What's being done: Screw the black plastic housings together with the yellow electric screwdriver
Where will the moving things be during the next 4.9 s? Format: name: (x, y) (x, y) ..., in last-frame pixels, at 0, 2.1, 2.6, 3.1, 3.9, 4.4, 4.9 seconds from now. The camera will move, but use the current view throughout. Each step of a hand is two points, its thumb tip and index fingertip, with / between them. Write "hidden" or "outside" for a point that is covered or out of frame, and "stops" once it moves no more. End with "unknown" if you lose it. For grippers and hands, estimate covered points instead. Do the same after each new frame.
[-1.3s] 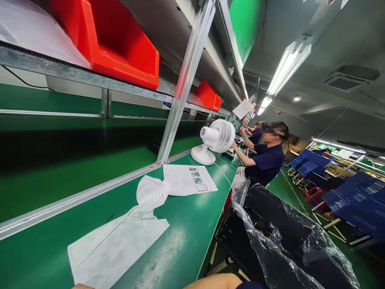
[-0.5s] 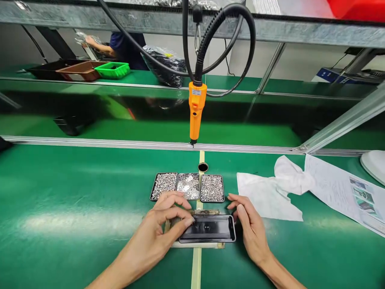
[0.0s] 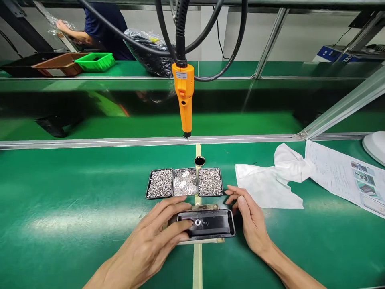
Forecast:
yellow electric screwdriver: (185, 98) hidden hidden (234, 130) (211, 140) (199, 148) (199, 140)
small metal washer: (198, 222) hidden hidden (210, 222) stops

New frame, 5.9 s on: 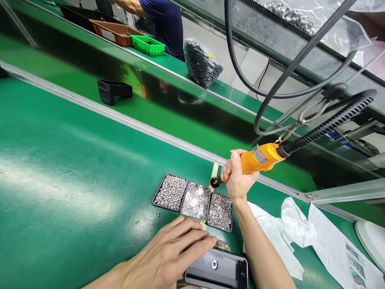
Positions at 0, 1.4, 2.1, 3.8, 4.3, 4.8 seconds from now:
yellow electric screwdriver: (254, 161) (262, 162) (354, 267) hidden (225, 141) (225, 141)
white wiping cloth: (274, 239) (274, 239) (274, 239) (268, 233) (255, 236) (234, 243)
right hand: (235, 152)/(234, 155) (246, 154)/(245, 157) (290, 272)/(280, 259) (258, 235)/(253, 227) unknown

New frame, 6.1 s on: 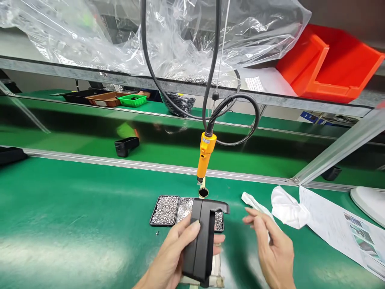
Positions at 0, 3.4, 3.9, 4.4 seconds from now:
black plastic housing: (202, 238) (248, 158) stops
black plastic housing: (126, 146) (135, 143) (137, 166) (137, 191)
left hand: (199, 217)/(210, 220) (136, 141)/(130, 141) (129, 165)/(134, 162) (138, 193)/(134, 194)

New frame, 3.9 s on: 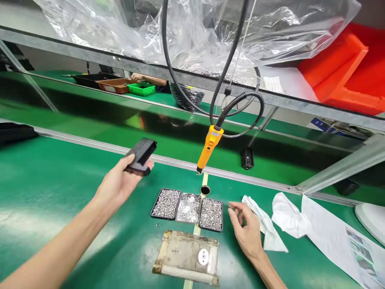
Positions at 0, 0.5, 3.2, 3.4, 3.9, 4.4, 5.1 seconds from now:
black plastic housing: (141, 156) (137, 182) (226, 237) (243, 232) (224, 230) (214, 247) (203, 256)
left hand: (133, 155)/(138, 151) (140, 184)/(136, 184) (224, 286)/(210, 224) (218, 258)/(207, 206) (208, 216)/(208, 197) (193, 255)/(197, 218) (179, 272)/(190, 231)
right hand: (230, 208)/(229, 203) (210, 209)/(208, 209) (231, 268)/(248, 216) (268, 234)/(245, 204) (252, 224)/(225, 211) (229, 260)/(236, 219) (219, 281)/(222, 234)

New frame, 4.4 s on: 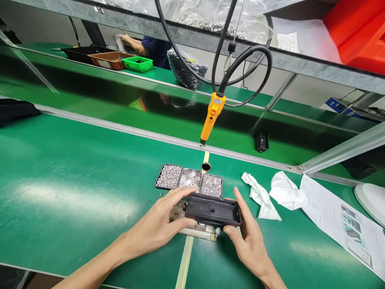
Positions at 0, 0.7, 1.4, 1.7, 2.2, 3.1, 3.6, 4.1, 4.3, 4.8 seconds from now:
black plastic housing: (213, 211) (203, 219) stops
small metal washer: hidden hidden hidden hidden (187, 178) (197, 202) (204, 218) stops
left hand: (194, 216)/(198, 188) (183, 229)/(192, 198) (182, 188)/(188, 182) (190, 180)/(189, 181) (189, 175)/(185, 184) (183, 237)/(200, 214) (186, 212)/(198, 198) (173, 176)/(172, 179) stops
right hand: (227, 222)/(235, 191) (217, 238)/(221, 203) (238, 224)/(233, 196) (236, 213)/(229, 198) (236, 208)/(228, 198) (234, 207)/(227, 199) (234, 206)/(227, 199) (237, 200)/(230, 194) (230, 168)/(227, 161) (200, 121)/(206, 119)

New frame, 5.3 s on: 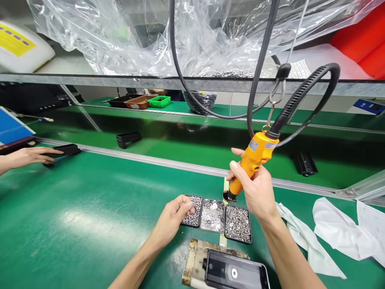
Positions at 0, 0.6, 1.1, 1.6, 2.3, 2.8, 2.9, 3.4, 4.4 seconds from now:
yellow electric screwdriver: (250, 163) (277, 181) (252, 187) (245, 192) (244, 177) (238, 169) stops
left hand: (193, 200)/(192, 211) (212, 228)/(211, 229) (210, 231)/(212, 227) (206, 231)/(209, 218) (211, 239)/(211, 217) outside/(232, 248) outside/(232, 249) outside/(231, 246) outside/(232, 249)
right hand: (233, 162)/(235, 150) (251, 175)/(240, 176) (238, 185)/(228, 185) (227, 192)/(217, 191) (229, 174)/(224, 174) (225, 165)/(228, 167) stops

